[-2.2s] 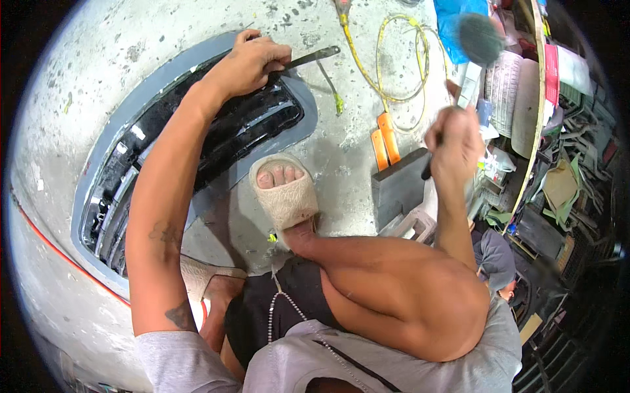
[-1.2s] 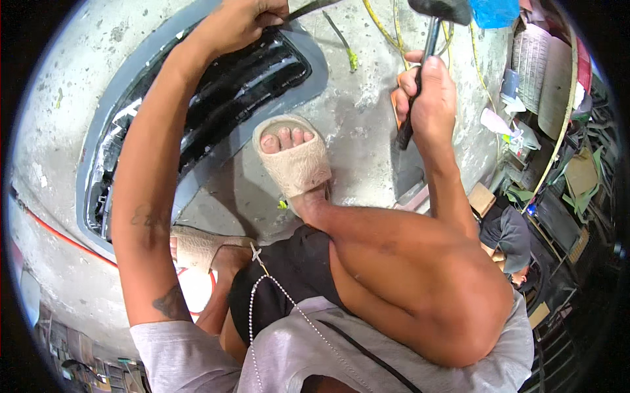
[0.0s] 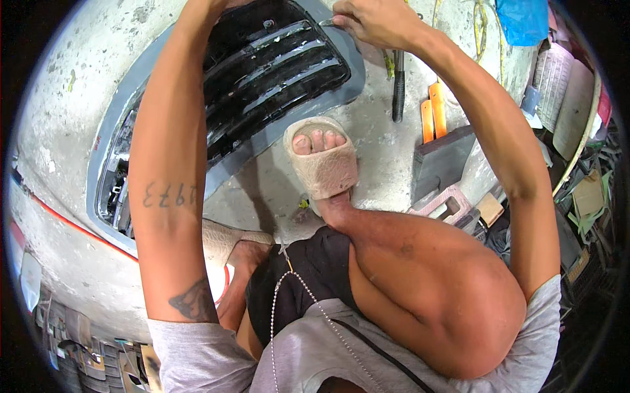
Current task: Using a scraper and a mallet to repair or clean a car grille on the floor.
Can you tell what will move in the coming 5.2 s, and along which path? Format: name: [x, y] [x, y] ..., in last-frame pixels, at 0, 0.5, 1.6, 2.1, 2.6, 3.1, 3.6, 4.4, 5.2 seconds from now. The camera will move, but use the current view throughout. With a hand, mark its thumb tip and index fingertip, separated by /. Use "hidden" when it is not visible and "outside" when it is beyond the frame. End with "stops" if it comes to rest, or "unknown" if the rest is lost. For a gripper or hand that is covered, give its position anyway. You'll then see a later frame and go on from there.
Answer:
black rubber mallet: [399, 69] [399, 69] [399, 69] [399, 69] [399, 69] [399, 69] [399, 69] [399, 69] [401, 48]
thin metal scraper blade: [330, 23] [374, 39] hidden hidden hidden hidden outside outside [353, 72]
black car grille with grey frame: [222, 106] [217, 103] [214, 105] [219, 104] [224, 112] [232, 113] [205, 116] [200, 128] [189, 120]
left hand: outside outside outside outside outside outside [161, 30]/[147, 12] [132, 38]/[110, 40] [104, 69]/[87, 75]
right hand: [339, 21]/[354, 23] [338, 13]/[343, 13] outside/[324, 1] outside [306, 8]/[308, 7] [313, 17]/[306, 18] [337, 15]/[346, 14] [344, 20]/[349, 23] [395, 71]/[406, 76]

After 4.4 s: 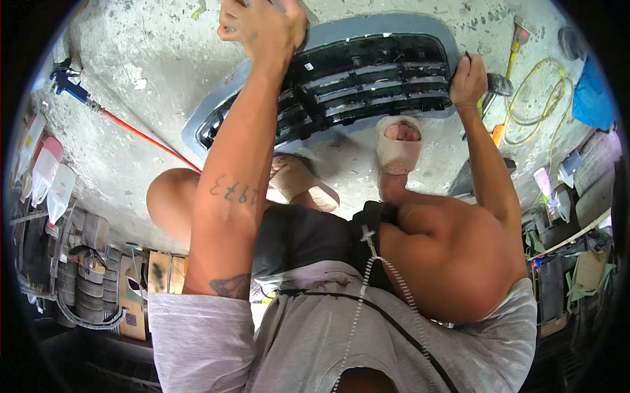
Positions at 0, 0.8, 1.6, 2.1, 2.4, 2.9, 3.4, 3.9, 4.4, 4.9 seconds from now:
black rubber mallet: [492, 96] [486, 87] [374, 46] [385, 88] [365, 103] [449, 42] [523, 67] [504, 100] [422, 26] [266, 88]
thin metal scraper blade: [468, 59] [474, 157] stops
black car grille with grey frame: [320, 86] [328, 87] [312, 89] [311, 89] [303, 99] [324, 83] [326, 85] [321, 86] [298, 100] [285, 104]
left hand: outside [245, 7]/[213, 3] [241, 5]/[228, 3] [245, 6]/[230, 2] [245, 11]/[230, 8] [243, 9]/[228, 5] [236, 6]/[219, 3] [232, 8]/[211, 7] [176, 76]/[168, 64] [162, 98]/[155, 100]
right hand: [463, 55]/[464, 55] [479, 100]/[485, 106] [380, 76]/[386, 64] [361, 79]/[379, 73] [364, 104]/[375, 87] [451, 66]/[456, 65] [511, 84]/[504, 88] [484, 110]/[481, 116] [421, 68]/[416, 40] [291, 99]/[299, 95]

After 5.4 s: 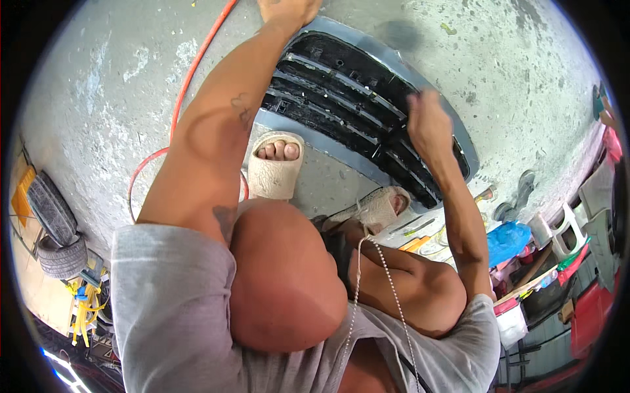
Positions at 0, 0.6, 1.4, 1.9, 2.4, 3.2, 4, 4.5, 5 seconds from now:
black rubber mallet: [408, 67] [498, 112] [395, 235] [394, 229] stops
thin metal scraper blade: [476, 235] [476, 235] [476, 235] [476, 235] [431, 225] [441, 117] [445, 112] [453, 120] [437, 115]
black car grille with grey frame: [369, 110] [369, 114] [386, 134] [397, 139] [382, 125] [381, 126] [375, 125] [381, 125] [380, 127]
left hand: outside outside [363, 50]/[378, 46] [389, 57]/[406, 56] [369, 49]/[367, 24] [371, 46]/[353, 21] [372, 53]/[355, 26] [377, 48]/[359, 23] [374, 46]/[355, 20]
right hand: [412, 99]/[423, 98] [473, 134]/[474, 133] [377, 245]/[382, 243] [430, 227]/[434, 230] [418, 223]/[422, 225] [425, 109]/[423, 112] [425, 112]/[422, 117] [454, 119]/[452, 117] [424, 109]/[419, 114]

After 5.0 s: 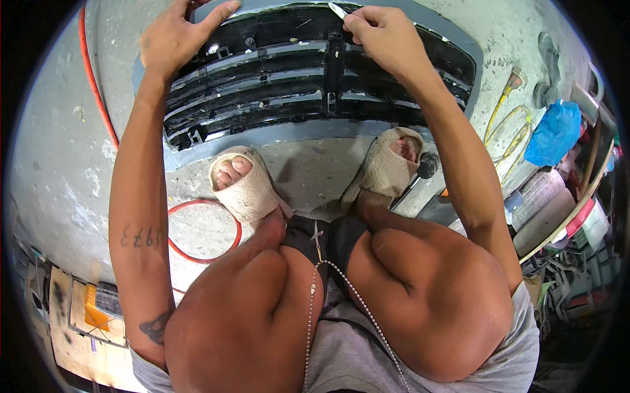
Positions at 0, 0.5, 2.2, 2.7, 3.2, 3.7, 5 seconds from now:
thin metal scraper blade: [340, 12] [306, 5] [276, 12] [246, 21] [246, 16] [260, 17] [245, 21]
black car grille with grey frame: [320, 74] [314, 74] [306, 73] [305, 73] [303, 74] [311, 72] [309, 72]
left hand: [232, 6]/[198, 4] [239, 5]/[202, 3] [237, 7]/outside [241, 17]/[212, 0] [244, 17]/[213, 1] [237, 19]/[207, 2] [235, 16]/[207, 2]
right hand: [349, 18]/[353, 28] [338, 12]/[349, 21] [334, 7]/[348, 13] [304, 4]/[319, 13] [305, 5]/[317, 20] [302, 3]/[321, 11] [282, 6]/[296, 11]

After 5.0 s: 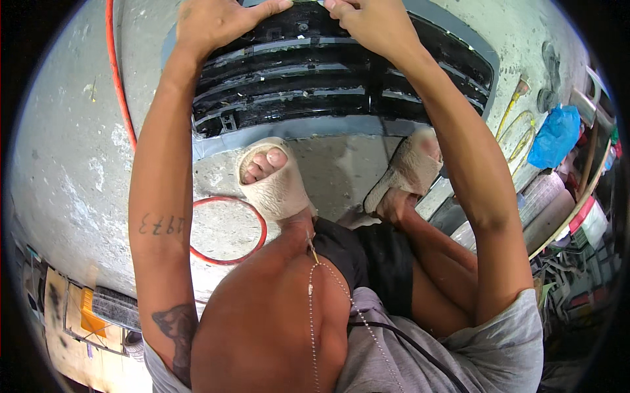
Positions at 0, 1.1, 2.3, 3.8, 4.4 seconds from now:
thin metal scraper blade: [323, 3] [317, 1] [313, 4] [307, 3] hidden
left hand: [281, 4]/outside [285, 5]/outside [291, 3]/outside outside/[218, 2] outside/[205, 4]
right hand: [332, 1]/[341, 8] [328, 2]/[339, 10] [321, 3]/[331, 15] [311, 4]/[322, 18] [313, 0]/[310, 21]

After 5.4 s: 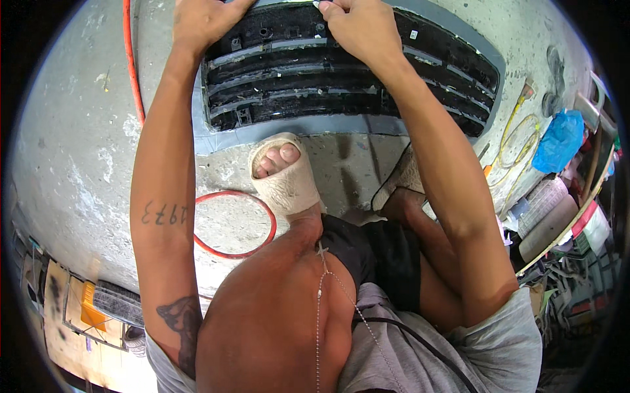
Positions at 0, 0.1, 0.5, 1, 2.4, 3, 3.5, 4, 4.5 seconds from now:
right hand: [324, 3]/[334, 15] [320, 4]/[330, 17] [320, 2]/[330, 14] outside [321, 0]/[331, 7] outside/[315, 12] [323, 4]/[332, 11] [310, 3]/[307, 13] [318, 4]/[329, 9]

